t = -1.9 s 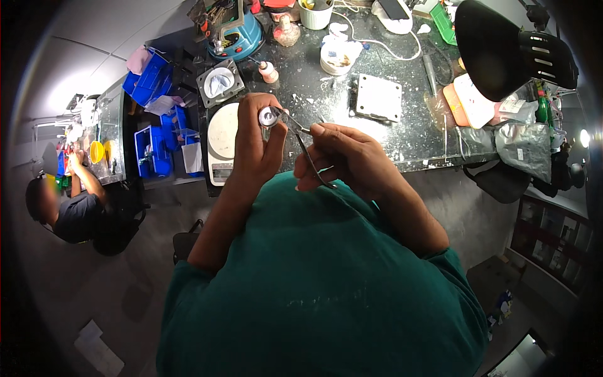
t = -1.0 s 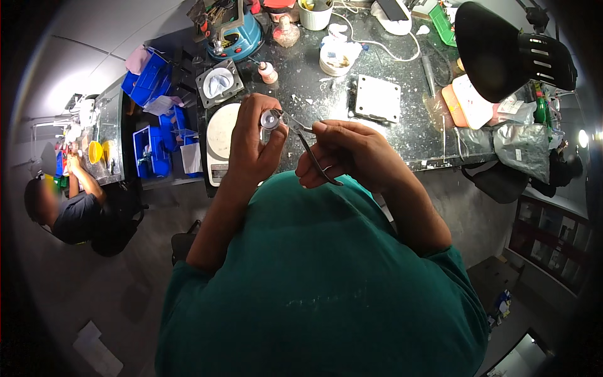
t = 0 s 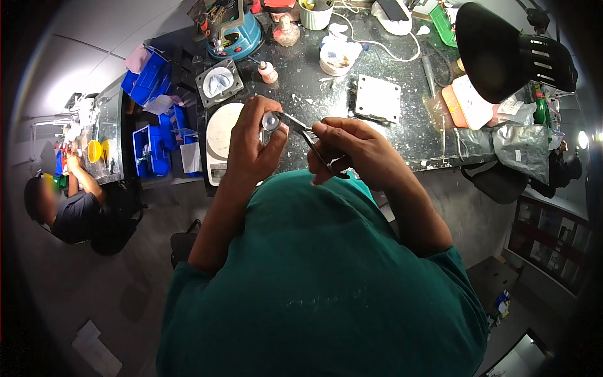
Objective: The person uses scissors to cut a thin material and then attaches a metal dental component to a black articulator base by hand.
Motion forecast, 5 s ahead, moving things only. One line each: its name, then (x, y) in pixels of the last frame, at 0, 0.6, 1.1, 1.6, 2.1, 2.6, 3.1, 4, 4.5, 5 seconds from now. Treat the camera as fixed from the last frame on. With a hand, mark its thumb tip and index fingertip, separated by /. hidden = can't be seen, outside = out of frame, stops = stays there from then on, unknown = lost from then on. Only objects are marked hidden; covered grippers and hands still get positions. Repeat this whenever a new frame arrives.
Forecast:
left hand: (282, 126)/(278, 113) (286, 127)/(278, 117) (284, 131)/(281, 120) (286, 119)/(276, 108) (285, 123)/(277, 111) (286, 125)/(280, 114) (286, 128)/(280, 116) (294, 123)/(280, 120) (293, 118)/(281, 110) (286, 118)/(279, 106)

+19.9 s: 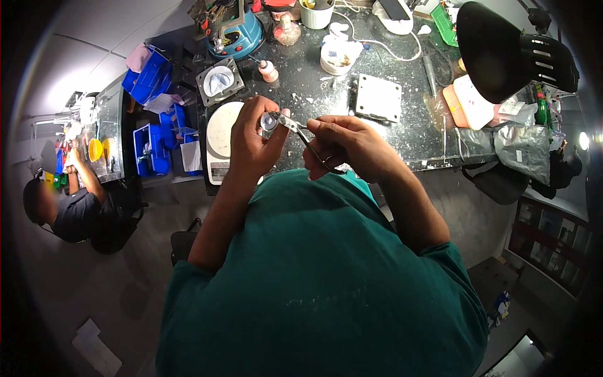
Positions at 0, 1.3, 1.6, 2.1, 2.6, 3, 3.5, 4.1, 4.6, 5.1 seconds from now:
left hand: (288, 115)/(274, 118) (283, 113)/(273, 104) (283, 115)/(274, 105) (286, 116)/(275, 106) (284, 117)/(274, 109) (282, 114)/(272, 105) (283, 108)/(271, 104) (285, 110)/(271, 110) (286, 111)/(272, 114) (288, 113)/(275, 115)

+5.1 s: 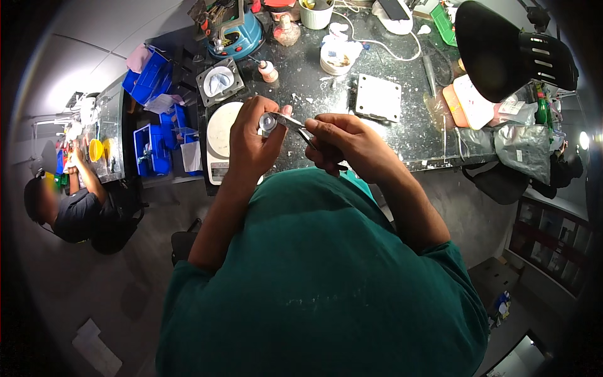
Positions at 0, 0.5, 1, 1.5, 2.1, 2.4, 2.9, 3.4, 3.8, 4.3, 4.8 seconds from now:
small round shiny disc piece: (268, 122) (260, 114) (262, 114) (263, 114) (265, 115) (267, 116) (263, 111) stops
left hand: (287, 113)/(275, 115) (278, 110)/(268, 103) (277, 115)/(269, 105) (279, 113)/(270, 106) (280, 118)/(271, 106) (280, 119)/(273, 107) (279, 114)/(269, 100) (272, 114)/(267, 103) (272, 118)/(267, 104) stops
right hand: (310, 121)/(314, 148) (308, 119)/(304, 146) (310, 115)/(304, 145) (310, 116)/(300, 141) (309, 116)/(308, 143) (311, 113)/(304, 140) (307, 117)/(306, 142) (306, 118)/(302, 144) (305, 115)/(295, 140) stops

